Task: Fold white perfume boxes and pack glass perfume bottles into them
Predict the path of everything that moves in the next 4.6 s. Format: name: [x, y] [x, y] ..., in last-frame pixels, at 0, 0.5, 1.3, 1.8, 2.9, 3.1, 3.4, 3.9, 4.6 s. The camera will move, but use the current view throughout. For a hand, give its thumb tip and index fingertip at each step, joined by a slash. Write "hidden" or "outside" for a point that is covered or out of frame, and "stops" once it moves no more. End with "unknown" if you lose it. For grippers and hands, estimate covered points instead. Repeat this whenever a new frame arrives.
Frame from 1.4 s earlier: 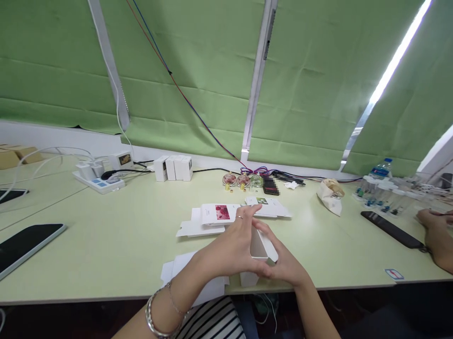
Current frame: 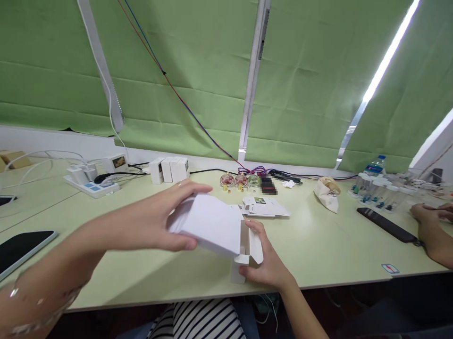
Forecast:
white perfume box with pink flower picture: [244, 255] [239, 257] [241, 254] [277, 238] [274, 230] [274, 230] [274, 230] [274, 230] [276, 220]
white cardboard box insert: [211, 224] [241, 228] [245, 231] [280, 223] [277, 219] [277, 219] [276, 216] [276, 212] [276, 206]
clear glass perfume bottle: [226, 180] [226, 180] [226, 180] [226, 180] [225, 175] [224, 169] [225, 250] [226, 256] [228, 257]
left hand: [196, 239]/[208, 193] [240, 227]/[250, 205] [260, 242]/[262, 221] [219, 212]/[221, 189] [227, 175]/[225, 172] [222, 172]/[220, 169] [218, 252]/[221, 248] [221, 230]/[225, 221] [236, 193]/[236, 190]
right hand: [243, 269]/[245, 225] [240, 271]/[246, 220] [240, 266]/[251, 216] [275, 246]/[292, 210] [309, 228]/[309, 214] [322, 231]/[325, 220] [222, 270]/[231, 231] [225, 266]/[225, 244] [270, 235]/[294, 212]

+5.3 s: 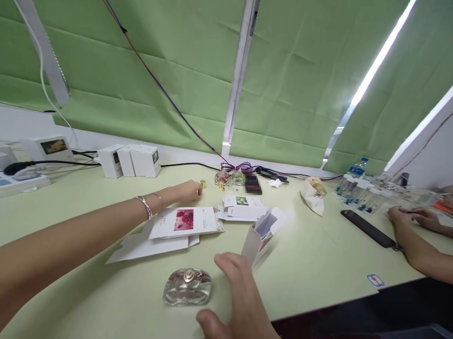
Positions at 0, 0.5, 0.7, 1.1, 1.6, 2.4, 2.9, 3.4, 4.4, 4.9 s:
clear glass perfume bottle: [188, 288] [188, 288] [188, 288] [192, 280] [194, 274] [191, 274] stops
small gold bottle collar: hidden [190, 257] [193, 253] [194, 267] [192, 261] stops
left hand: [205, 195]/[205, 193] [191, 262]/[197, 264] [192, 260]/[198, 254] [185, 291]/[182, 277] [189, 288]/[182, 275] [192, 285]/[187, 273] [190, 282]/[181, 272] [191, 283]/[182, 273] [192, 285]/[186, 273] [191, 285]/[180, 274]
right hand: [202, 314]/[216, 262] [197, 256]/[195, 241] [196, 254]/[198, 238] [200, 263]/[204, 260] [195, 265]/[202, 262] [194, 275]/[192, 259] stops

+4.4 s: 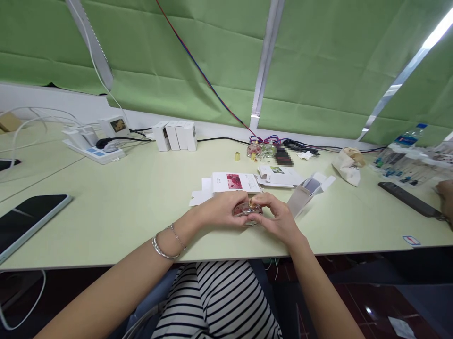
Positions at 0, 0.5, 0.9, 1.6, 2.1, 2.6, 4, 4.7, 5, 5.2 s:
white perfume box with pink flower picture: [303, 197] [303, 197] [303, 197] [303, 197] [303, 197] [303, 197] [274, 216] [271, 218] stops
clear glass perfume bottle: [248, 211] [248, 211] [248, 211] [244, 213] [244, 210] [244, 211] [315, 190] [283, 207] stops
gold perfume cap: [237, 156] [237, 156] [237, 156] [237, 152] [242, 154] [248, 198] [347, 191] [288, 201] [284, 204] [280, 205]
left hand: [250, 220]/[243, 213] [249, 220]/[240, 213] [249, 219]/[242, 213] [242, 149]/[242, 145] [245, 154]/[243, 155] [248, 197]/[257, 195] [260, 224]/[267, 193] [261, 228]/[269, 197] stops
right hand: [250, 215]/[252, 204] [251, 214]/[251, 202] [251, 215]/[251, 203] [242, 223]/[241, 198] [242, 221]/[241, 200] [242, 220]/[240, 199] [320, 200]/[328, 182] [294, 207]/[281, 188] [296, 219]/[276, 191] [290, 216]/[273, 191]

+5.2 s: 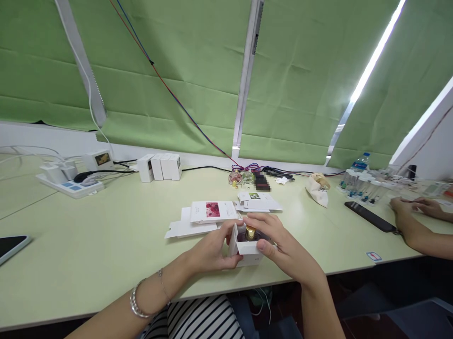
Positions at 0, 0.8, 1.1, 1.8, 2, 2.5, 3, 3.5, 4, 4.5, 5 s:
white perfume box with pink flower picture: [246, 249] [249, 245] [249, 246] [251, 241] [249, 238] [246, 240] [236, 237] [233, 239] [234, 244] stops
left hand: [237, 257]/[243, 225] [235, 253]/[238, 222] [235, 253]/[239, 222] [231, 245]/[237, 228] [233, 239]/[232, 233] [231, 223]/[232, 231] [236, 248]/[241, 211] [243, 264]/[237, 218] [237, 242]/[221, 224] [216, 223]/[220, 227] [219, 227]/[217, 240]
right hand: [254, 243]/[242, 220] [273, 233]/[272, 220] [274, 230]/[272, 229] [267, 232]/[265, 231] [265, 225]/[267, 215] [276, 217]/[253, 225] [255, 210]/[252, 210] [238, 228]/[236, 209] [243, 231]/[237, 227] [240, 235]/[235, 232] [241, 235]/[235, 233]

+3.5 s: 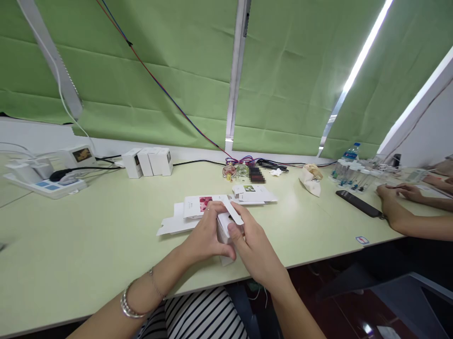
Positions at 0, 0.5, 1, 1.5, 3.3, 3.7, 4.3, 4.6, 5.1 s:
white perfume box with pink flower picture: [226, 234] [228, 239] [227, 240] [228, 239] [178, 163] [179, 163] [172, 163] stops
white perfume box with pink flower picture: [204, 204] [204, 204] [204, 204] [204, 204] [204, 204] [204, 204] [199, 188] [193, 251] [194, 253]
left hand: [238, 258]/[231, 212] [231, 236]/[214, 219] [208, 219]/[214, 223] [212, 222]/[211, 236] [184, 155]/[179, 151] [195, 157]/[192, 152] [191, 206]/[190, 178] [174, 274]/[189, 236] [182, 268]/[186, 236]
right hand: [231, 222]/[230, 203] [237, 225]/[230, 222] [234, 230]/[229, 227] [236, 230]/[229, 227] [251, 214]/[248, 218] [252, 215]/[248, 219] [251, 216]/[248, 221] [243, 220]/[239, 222] [222, 264]/[218, 228]

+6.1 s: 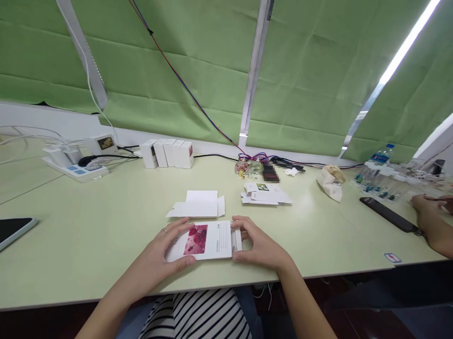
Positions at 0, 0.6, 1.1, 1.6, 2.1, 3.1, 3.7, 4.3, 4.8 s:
white perfume box with pink flower picture: [203, 240] [204, 244] [202, 243] [202, 242] [201, 245] [201, 247] [201, 247] [206, 252] [277, 235]
left hand: [193, 252]/[193, 227] [193, 258]/[195, 228] [192, 258]/[193, 228] [192, 257]/[193, 229] [193, 259]/[193, 229] [192, 262]/[194, 231] [193, 261]/[194, 231] [188, 256]/[194, 230] [172, 229]/[172, 222]
right hand: [232, 261]/[231, 228] [234, 266]/[229, 221] [231, 265]/[229, 219] [230, 265]/[230, 218] [229, 267]/[229, 222] [232, 271]/[228, 226] [230, 271]/[230, 225] [234, 277]/[227, 224] [282, 229]/[282, 211]

